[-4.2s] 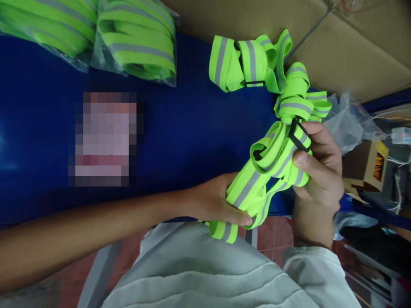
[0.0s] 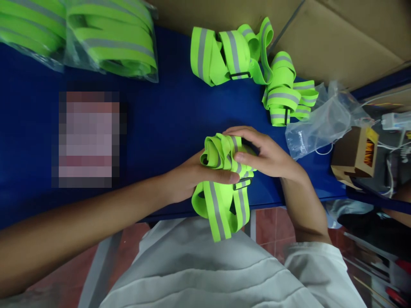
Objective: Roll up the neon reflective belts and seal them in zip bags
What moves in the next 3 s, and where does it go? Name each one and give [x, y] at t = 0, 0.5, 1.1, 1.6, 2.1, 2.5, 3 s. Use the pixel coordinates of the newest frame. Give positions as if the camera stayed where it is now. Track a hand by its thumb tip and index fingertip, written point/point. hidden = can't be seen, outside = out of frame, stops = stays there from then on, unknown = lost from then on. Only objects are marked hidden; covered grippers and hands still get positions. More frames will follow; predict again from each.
neon green reflective belt: [223, 175] [225, 169] [225, 157] [213, 147] [202, 136] [210, 142] [216, 153]
left hand: [244, 179]/[242, 164] [244, 191]/[239, 132] [239, 177]/[238, 162] [213, 122]/[230, 128] [202, 115]/[212, 108] [212, 130]/[222, 120] [226, 152]/[230, 145]
right hand: [231, 160]/[224, 140] [234, 167]/[226, 140] [226, 154]/[237, 128] [240, 152]/[222, 147] [217, 173]/[202, 147] [210, 173]/[205, 161] [208, 182]/[221, 150]

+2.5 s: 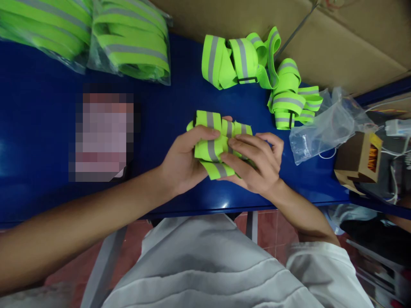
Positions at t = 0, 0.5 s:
neon green reflective belt: [218, 143] [224, 153]
left hand: [222, 132]/[230, 123] [235, 153]/[238, 147]
right hand: [216, 173]/[213, 161] [216, 181]/[229, 151]

